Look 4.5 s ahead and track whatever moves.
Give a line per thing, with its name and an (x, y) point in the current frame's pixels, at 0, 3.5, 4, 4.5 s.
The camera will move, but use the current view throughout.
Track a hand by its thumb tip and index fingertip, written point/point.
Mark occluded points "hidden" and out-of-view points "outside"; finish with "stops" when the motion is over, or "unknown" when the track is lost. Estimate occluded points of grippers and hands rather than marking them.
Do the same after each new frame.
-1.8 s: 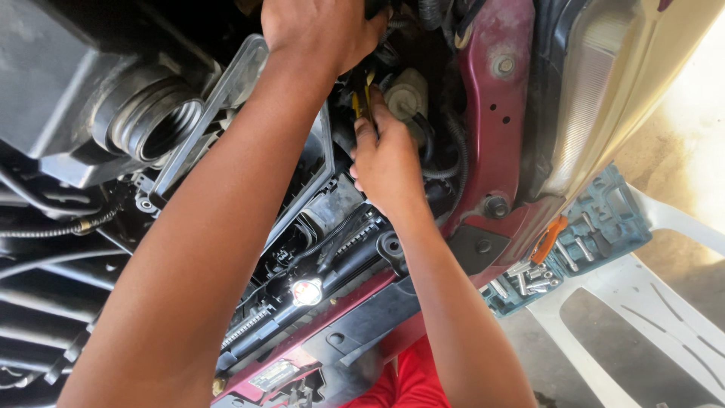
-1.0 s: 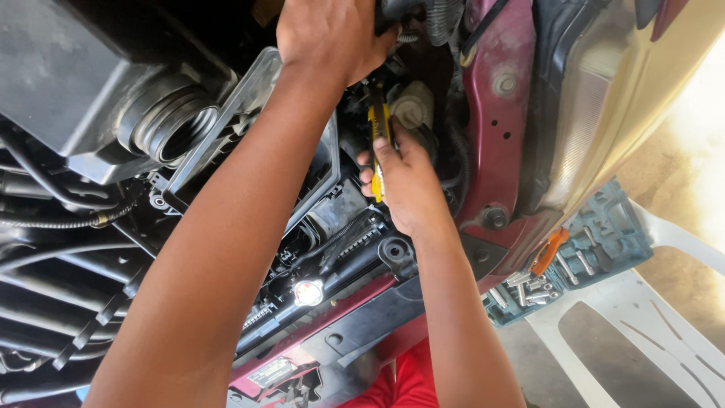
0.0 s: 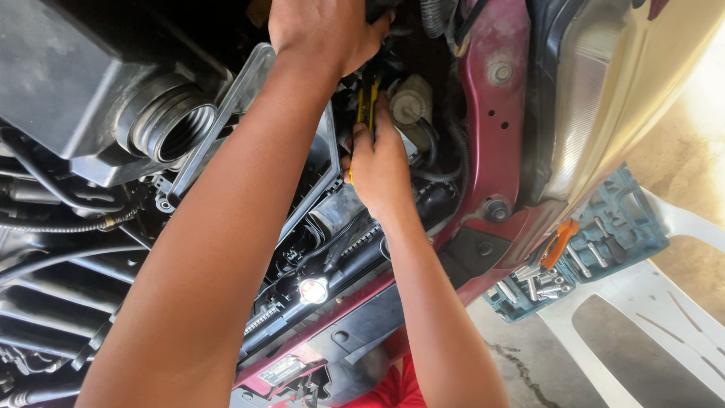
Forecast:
yellow utility knife: (365, 113) (492, 226) (525, 212) (500, 214)
black plastic air filter housing: (204, 153) (251, 160) (245, 149) (245, 149)
left hand: (387, 21)/(348, 7) (420, 29)/outside (380, 79)/(365, 64) (375, 72)/(359, 69)
right hand: (357, 128)/(378, 88) (460, 247)/(464, 226) (485, 239)/(520, 220) (463, 236)/(493, 214)

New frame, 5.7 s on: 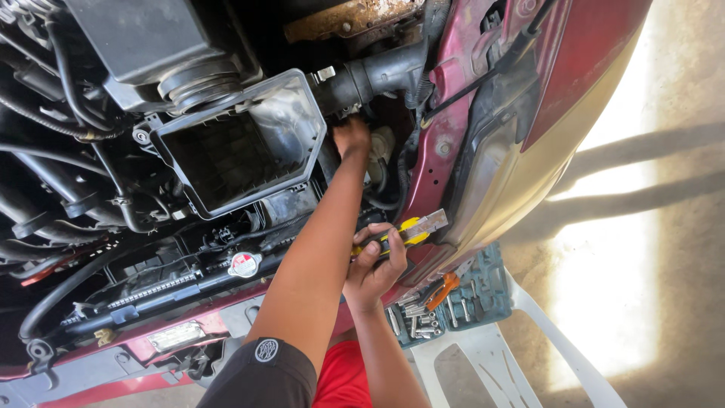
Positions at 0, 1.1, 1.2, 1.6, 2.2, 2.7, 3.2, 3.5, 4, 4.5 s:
yellow utility knife: (402, 235) (395, 244) (395, 242) (411, 236) (330, 231) (570, 327) (471, 315) (465, 302) (480, 297) (481, 303)
small white scrap: hidden hidden hidden (378, 134) (261, 295) hidden hidden hidden hidden hidden
left hand: (351, 107)/(343, 115) (356, 115)/(356, 115) (355, 119)/(355, 117) (382, 133)/(385, 129) (268, 295)/(270, 250) (274, 300)/(269, 291) (280, 294)/(276, 288) (283, 295)/(279, 286) (290, 295)/(286, 287) (292, 295)/(289, 287)
right hand: (369, 243)/(391, 233) (374, 238)/(399, 227) (373, 241)/(403, 231) (379, 246)/(418, 243) (274, 297)/(266, 286) (507, 321)/(514, 321) (442, 307)/(459, 300) (448, 294)/(462, 297) (468, 293)/(456, 300) (471, 298)/(465, 297)

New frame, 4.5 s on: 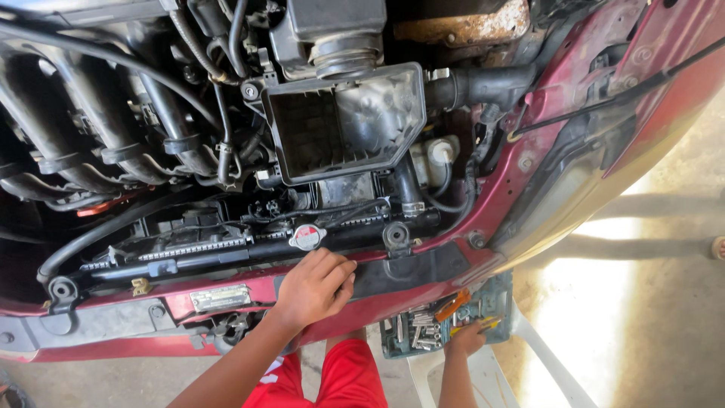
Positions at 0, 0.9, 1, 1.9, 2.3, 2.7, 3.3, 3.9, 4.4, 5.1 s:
yellow utility knife: (478, 325) (459, 319) (459, 319) (459, 319) (459, 319) (459, 319) hidden hidden hidden hidden
black plastic air filter housing: (346, 104) (346, 104) (346, 104) (355, 93) (362, 87) (334, 75) (343, 86) (363, 83) (352, 82) outside
left hand: (350, 275)/(352, 266) (353, 269)/(355, 257) (350, 267)/(350, 251) (340, 277)/(339, 258) (295, 227)/(286, 205) (300, 112)/(277, 110) (305, 133)/(294, 135) outside outside outside
right hand: (483, 316)/(475, 315) (480, 289)/(499, 295) (511, 315)/(534, 329) (369, 155)/(366, 157) (385, 155)/(383, 154) (371, 151)/(366, 151) (363, 155)/(363, 153) (369, 159)/(365, 161) (365, 157)/(367, 155) (368, 19)/outside

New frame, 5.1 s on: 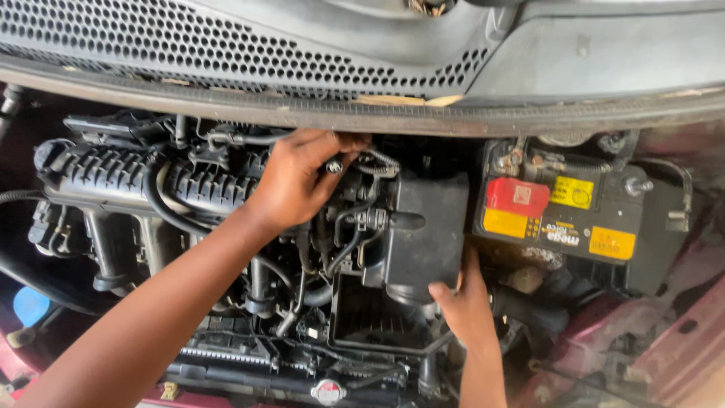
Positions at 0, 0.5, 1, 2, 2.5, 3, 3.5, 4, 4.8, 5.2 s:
black plastic air filter housing: (402, 300) (399, 299) (399, 301) (398, 310) (398, 283) (402, 295) (406, 309) (409, 312) (402, 324) (409, 308)
corrugated wire with sensor connector: (368, 155) (370, 155) (362, 158) (367, 167) hidden hidden hidden (378, 170) (373, 179) (363, 167)
left hand: (335, 169)/(360, 143) (337, 165)/(361, 142) (348, 155)/(355, 149) (343, 173)/(351, 157) (331, 190)/(339, 172) (335, 186)/(343, 168) (336, 179)/(346, 164) (346, 179)/(354, 158) (344, 184)/(346, 168) (358, 164)/(356, 161)
right hand: (423, 290)/(450, 236) (438, 287)/(450, 260) (442, 287)/(449, 266) (444, 295)/(448, 282) (436, 296)/(440, 287) unknown

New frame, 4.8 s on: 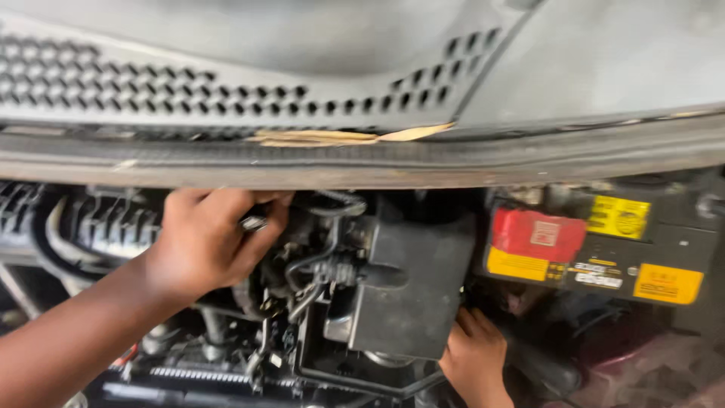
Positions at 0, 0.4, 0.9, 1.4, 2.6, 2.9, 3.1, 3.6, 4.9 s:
black plastic air filter housing: (385, 351) (392, 337) (392, 337) (392, 337) (392, 337) (392, 337) (392, 337) (392, 337) (403, 327)
corrugated wire with sensor connector: (328, 196) (314, 187) (323, 189) (324, 194) (422, 190) stops
left hand: (282, 212)/(278, 194) (287, 195)/(279, 195) (281, 210)/(281, 199) (270, 227)/(271, 220) (520, 324)/(483, 302) (516, 318)/(491, 291) (513, 308)/(490, 278) outside (390, 356)/(391, 333)
right hand: (437, 329)/(442, 319) (470, 360)/(486, 340) outside (706, 227)/(714, 203) (704, 248)/outside outside outside outside (374, 281)/(395, 197)

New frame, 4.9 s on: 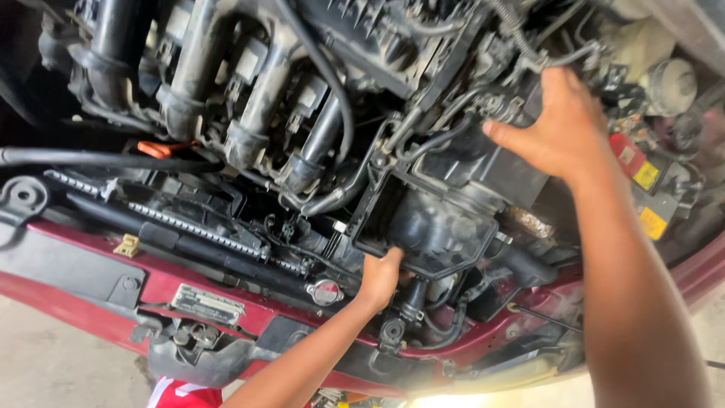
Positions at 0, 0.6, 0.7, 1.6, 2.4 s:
left hand: (398, 249)/(398, 236) (404, 260)/(405, 243) (407, 261)/(407, 246) stops
right hand: (489, 130)/(539, 67) (497, 137)/(546, 79) stops

